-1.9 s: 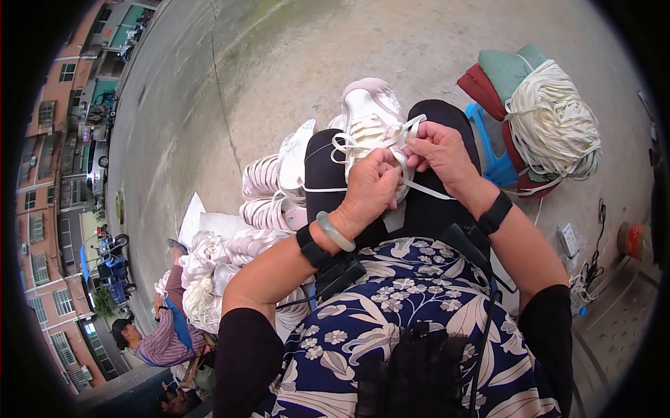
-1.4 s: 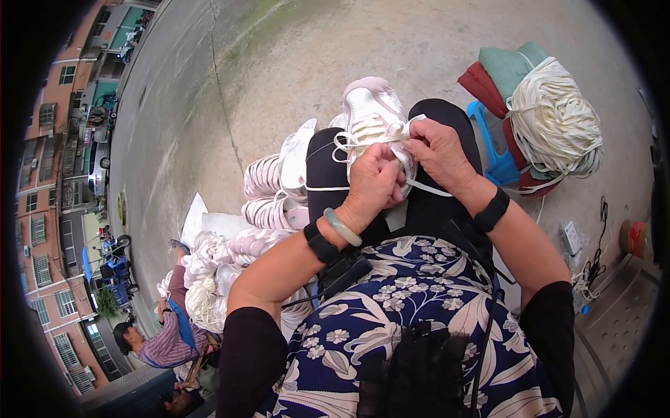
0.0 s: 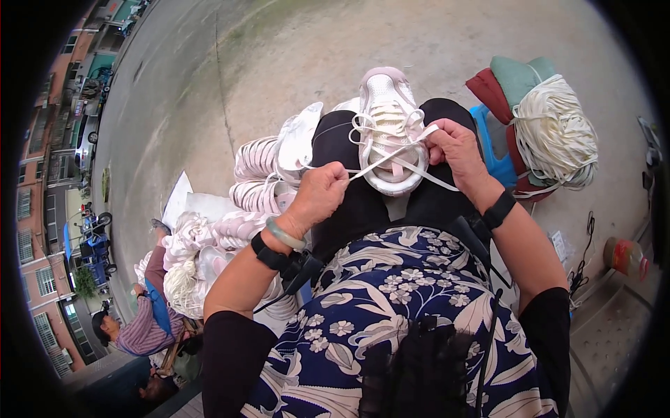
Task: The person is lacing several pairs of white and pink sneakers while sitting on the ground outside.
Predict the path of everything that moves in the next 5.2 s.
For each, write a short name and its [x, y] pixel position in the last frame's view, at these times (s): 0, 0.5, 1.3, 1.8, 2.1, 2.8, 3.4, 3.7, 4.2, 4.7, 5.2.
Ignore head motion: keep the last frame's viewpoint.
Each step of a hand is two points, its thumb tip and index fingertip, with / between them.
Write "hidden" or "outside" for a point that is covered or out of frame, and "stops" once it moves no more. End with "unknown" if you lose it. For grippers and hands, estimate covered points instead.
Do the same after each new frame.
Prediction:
stack of laced white and pink sneaker uppers: [392, 131] [390, 130] [383, 133] [383, 133] [383, 133] [383, 133] [383, 133] [383, 133] [383, 133] [386, 153] [388, 172]
white and pink sneaker upper: [298, 138] [298, 138] [309, 143] [307, 129] [311, 137] [378, 140] [306, 155] [312, 157] [319, 152] [383, 144] [382, 126]
white shoelace: [398, 144] [395, 140] [391, 137] [391, 137] [391, 137] [378, 146] [367, 155] [382, 162] [380, 138] hidden hidden
left hand: [346, 182]/[345, 190] [315, 165]/[319, 171] [294, 168]/[296, 166] [278, 179]/[278, 156] [290, 206]/[285, 170] [411, 207]/[398, 197] [303, 203]/[304, 185] [314, 211]/[314, 194] [320, 209]/[319, 192] [396, 219]/[387, 214] [406, 202]/[403, 185]
right hand: [429, 130]/[426, 136] [443, 128]/[438, 135] [458, 115]/[445, 128] [449, 121]/[437, 127] [435, 152]/[437, 152] [438, 140]/[433, 144] [372, 147]/[361, 144] [356, 147]/[357, 149] [350, 91]/[352, 91] [411, 65]/[409, 63] [407, 162]/[404, 136]

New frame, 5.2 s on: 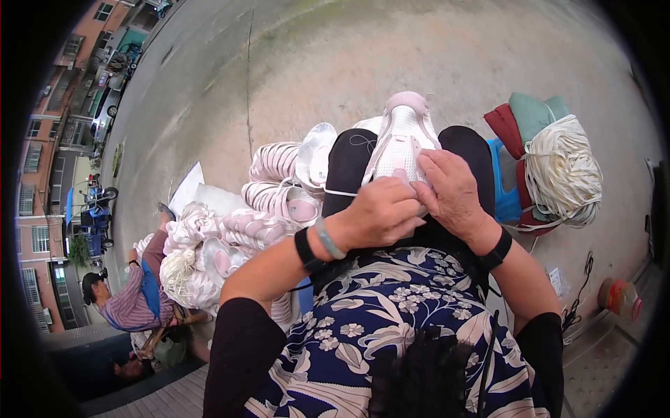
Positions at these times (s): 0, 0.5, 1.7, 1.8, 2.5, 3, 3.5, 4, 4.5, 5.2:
stack of laced white and pink sneaker uppers: [404, 190] [404, 208] [386, 153] [385, 148] [396, 121] [397, 124] [395, 134] hidden hidden hidden
white and pink sneaker upper: [404, 146] [404, 154] [386, 125] [387, 123] [408, 175] [414, 176] [414, 174] [397, 173] [414, 169] [413, 162]
left hand: [417, 220]/[416, 203] [388, 167]/[384, 157] [372, 102]/[369, 111] [371, 96]/[371, 107] [395, 177]/[388, 173] [402, 184]/[389, 177] [325, 202]/[320, 202] [338, 226]/[336, 211] [417, 253]/[437, 213] [417, 247]/[442, 217]
right hand: [422, 183]/[423, 158] [430, 172]/[428, 155] [408, 102]/[414, 109] [407, 95]/[414, 102] [437, 189]/[428, 165] [442, 194]/[434, 171] [444, 190]/[436, 170] [424, 196]/[423, 176] [545, 178]/[544, 175] [544, 166]/[543, 165]

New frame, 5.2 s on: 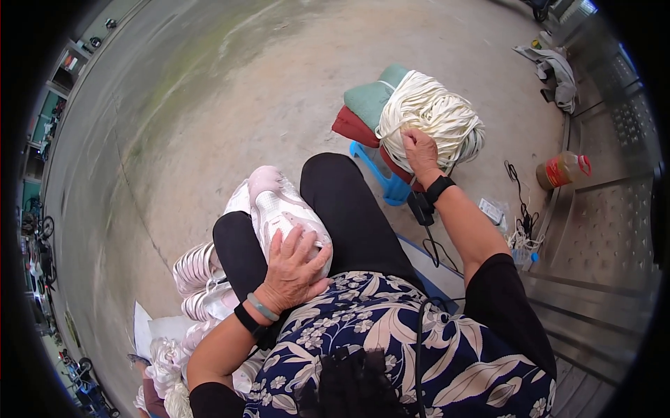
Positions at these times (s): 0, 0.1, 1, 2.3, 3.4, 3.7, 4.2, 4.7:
white shoelace: hidden hidden [336, 182] [340, 196] [282, 218] stops
left hand: [328, 284]/[330, 249] [327, 284]/[329, 250] [299, 236]/[282, 172] [287, 246]/[284, 245] [277, 225]/[269, 223] [275, 224]/[269, 223] [274, 225]/[268, 224] [276, 233]/[266, 224]
right hand: [405, 137]/[404, 136] [408, 135]/[407, 134] [309, 229]/[308, 223] [285, 249]/[276, 236] [293, 214]/[293, 212] [293, 213]/[293, 212] [288, 218]/[289, 217] [288, 215]/[288, 212]

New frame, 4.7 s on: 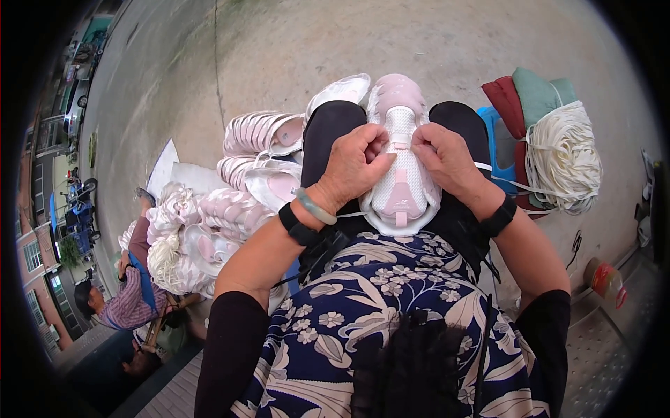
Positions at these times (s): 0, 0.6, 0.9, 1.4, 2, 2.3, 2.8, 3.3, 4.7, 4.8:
stack of laced white and pink sneaker uppers: hidden hidden hidden hidden hidden [413, 154] [384, 135] [372, 125] [361, 120] [359, 119]
white and pink sneaker upper: [400, 157] [399, 157] [398, 157] [398, 157] [394, 158] [381, 164] [341, 165] [338, 177] [331, 180] [333, 178]
white shoelace: [403, 148] [400, 144] [392, 141] [398, 142] [409, 150] [414, 135] [399, 136] [383, 133] [353, 139] [353, 137]
left hand: [392, 156]/[386, 140] [393, 144]/[391, 138] [290, 119]/[291, 125] [291, 183]/[290, 177] [388, 227]/[402, 210] [364, 222]/[378, 202] [329, 222]/[331, 200] [324, 229]/[326, 207] [336, 247]/[336, 219] [340, 246]/[340, 215]
right hand: [416, 147]/[417, 143] [406, 144]/[409, 143] [438, 157]/[431, 142] [466, 152]/[462, 132] [468, 172]/[458, 166] [465, 140]/[455, 131] [412, 120]/[405, 130] [418, 122]/[412, 135] [394, 124]/[388, 126] [394, 123]/[389, 126]

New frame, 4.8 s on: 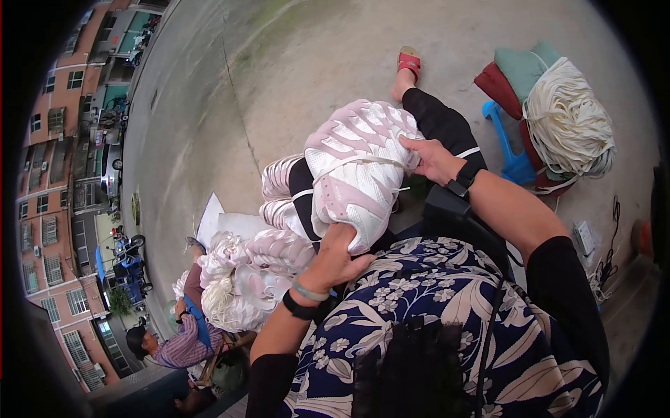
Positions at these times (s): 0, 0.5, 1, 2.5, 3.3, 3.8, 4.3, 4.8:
stack of laced white and pink sneaker uppers: [365, 143] [363, 144] [338, 159] [360, 122] [353, 128] [349, 128] [339, 120] [348, 123]
white and pink sneaker upper: [352, 199] [345, 198] [299, 219] [390, 166] [403, 153] [400, 157] [397, 154] [407, 154]
white shoelace: [364, 160] [361, 158] [336, 153] [412, 129] [408, 141] [407, 146] [399, 145] [410, 147]
left hand: [369, 258]/[363, 229] [366, 240]/[362, 215] [320, 255]/[303, 228] [384, 212]/[390, 196] [419, 213]/[419, 201] [395, 187]/[384, 176] [383, 163]/[383, 157] [391, 158]/[389, 155]
right hand: [399, 139]/[398, 144] [395, 143]/[392, 146] [372, 131]/[370, 132] [464, 158]/[469, 165] [445, 187]/[453, 174] [428, 184]/[438, 174] [428, 164]/[433, 156] [436, 152]/[442, 151]

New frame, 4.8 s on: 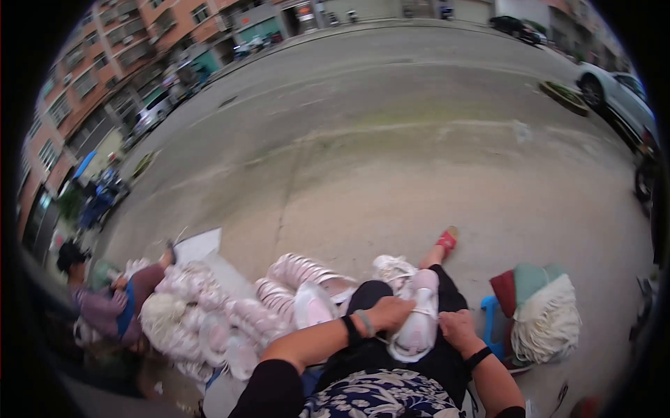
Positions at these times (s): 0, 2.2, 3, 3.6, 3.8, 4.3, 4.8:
white shoelace: [422, 311] [452, 314] [493, 278] [484, 160] [446, 244] [415, 308] [418, 307]
left hand: [405, 313]/[404, 311] [152, 189]/[152, 187] [214, 74]/[218, 63] outside outside/[417, 10] [353, 313]/[350, 319] [408, 327]/[413, 323]
right hand: [438, 322]/[442, 323] [636, 269]/[637, 268] [623, 105]/[622, 99] outside [542, 22]/[541, 20] [451, 323]/[453, 325] [428, 307]/[428, 310]

